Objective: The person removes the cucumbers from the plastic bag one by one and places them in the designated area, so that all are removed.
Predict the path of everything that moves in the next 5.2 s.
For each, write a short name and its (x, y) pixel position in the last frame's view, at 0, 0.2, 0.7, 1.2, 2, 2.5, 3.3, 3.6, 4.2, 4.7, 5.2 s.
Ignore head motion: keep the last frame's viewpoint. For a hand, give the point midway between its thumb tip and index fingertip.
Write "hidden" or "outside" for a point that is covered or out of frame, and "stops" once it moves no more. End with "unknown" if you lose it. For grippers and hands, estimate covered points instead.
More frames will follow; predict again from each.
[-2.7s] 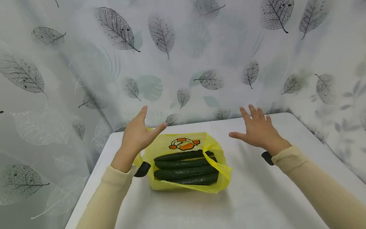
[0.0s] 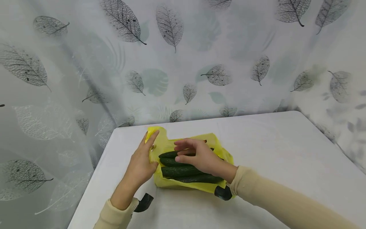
yellow plastic bag: (192, 161) (191, 161) (191, 164) (191, 166) (191, 167) (190, 167) (190, 168) (191, 169) (191, 171) (193, 173) (194, 175)
thick dark green cucumber: (190, 172) (190, 172) (190, 172) (191, 172) (192, 174) (191, 176) (190, 177) (188, 176) (187, 168) (187, 159) (197, 141)
left hand: (158, 147) (158, 148) (158, 149) (158, 150) (158, 152) (157, 152) stops
right hand: (176, 151) (177, 159) (183, 166) (185, 170) (185, 173) (185, 175) (187, 177) (187, 176) (188, 168) (188, 159) (198, 141)

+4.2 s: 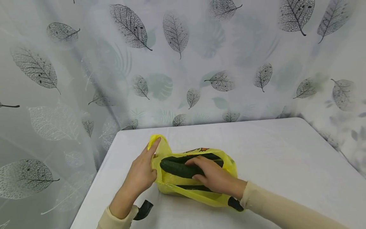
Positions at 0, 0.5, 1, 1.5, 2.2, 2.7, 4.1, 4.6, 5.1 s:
thick dark green cucumber: (190, 172) (191, 162) (201, 144) (221, 122) (247, 105) (236, 130) (268, 151) (272, 153) (274, 153)
right hand: (191, 171) (192, 162) (202, 145) (219, 123) (240, 113) (235, 133) (258, 152) (263, 155) (264, 155)

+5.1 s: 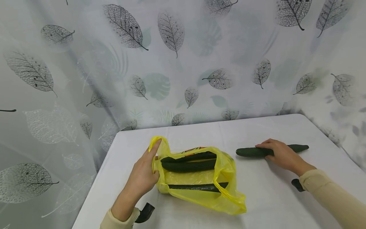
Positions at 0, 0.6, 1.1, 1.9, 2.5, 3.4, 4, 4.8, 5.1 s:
thick dark green cucumber: (272, 151) (271, 150) (265, 139) stops
dark green cucumber: (198, 187) (198, 187) (198, 187) (198, 187) (198, 187) (198, 187) (198, 187) (198, 187) (188, 186)
right hand: (263, 153) (259, 151) (251, 146) (245, 139) (229, 135) (185, 143) (178, 163) (188, 182) (189, 186)

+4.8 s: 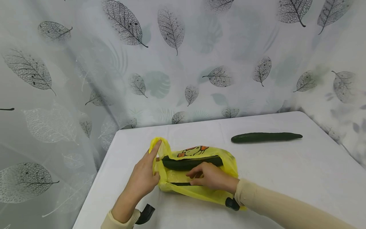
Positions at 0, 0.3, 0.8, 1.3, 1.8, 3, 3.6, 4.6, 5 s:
dark green cucumber: (189, 184) (193, 185) (195, 187) (194, 186) (194, 181) (191, 161) (200, 140) (223, 117) (223, 123)
right hand: (189, 180) (191, 184) (192, 189) (191, 188) (193, 180) (197, 167) (207, 149) (230, 128) (231, 132)

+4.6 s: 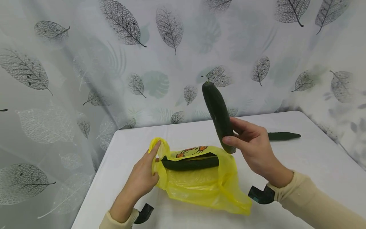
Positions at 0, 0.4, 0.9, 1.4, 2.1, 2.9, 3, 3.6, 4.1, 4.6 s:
dark green cucumber: (219, 116) (220, 123) (229, 134) (250, 138) (266, 147) (270, 150) (271, 150) (268, 149) stops
right hand: (227, 128) (228, 132) (235, 137) (248, 141) (264, 149) (269, 152) (268, 152) (268, 150) (257, 144) (227, 143)

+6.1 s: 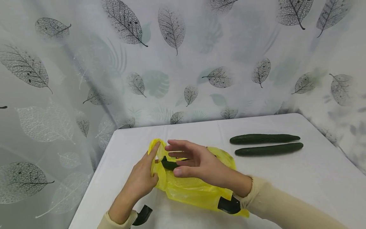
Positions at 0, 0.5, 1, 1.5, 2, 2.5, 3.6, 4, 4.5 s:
dark green cucumber: (174, 166) (174, 166) (174, 166) (192, 166) (192, 165) (192, 168) (195, 172) (195, 169) (195, 164)
right hand: (172, 156) (173, 171) (178, 171) (185, 169) (189, 168) (189, 169) (192, 173) (195, 169) (197, 164)

